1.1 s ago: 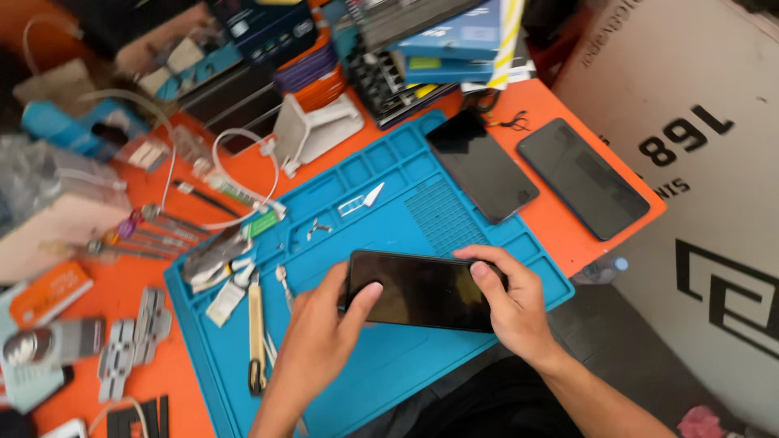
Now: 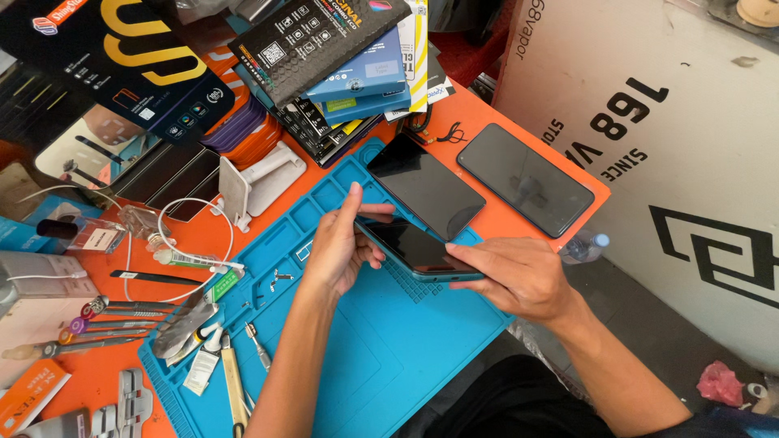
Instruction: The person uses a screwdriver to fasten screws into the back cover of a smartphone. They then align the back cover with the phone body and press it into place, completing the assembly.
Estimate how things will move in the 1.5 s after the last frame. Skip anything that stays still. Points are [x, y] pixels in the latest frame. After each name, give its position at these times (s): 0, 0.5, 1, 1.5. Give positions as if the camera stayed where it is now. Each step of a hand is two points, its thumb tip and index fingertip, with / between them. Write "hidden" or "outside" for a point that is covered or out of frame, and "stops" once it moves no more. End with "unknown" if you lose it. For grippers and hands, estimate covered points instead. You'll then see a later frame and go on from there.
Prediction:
teal smartphone: [417, 249] [440, 212] [437, 226] [429, 188]
left hand: [358, 185]/[395, 209] [377, 218]/[385, 240] [372, 218]/[375, 194] [368, 173]/[369, 159]
right hand: [457, 281]/[449, 252] [506, 207]/[492, 185] [491, 233]/[499, 182] [471, 215]/[435, 218]

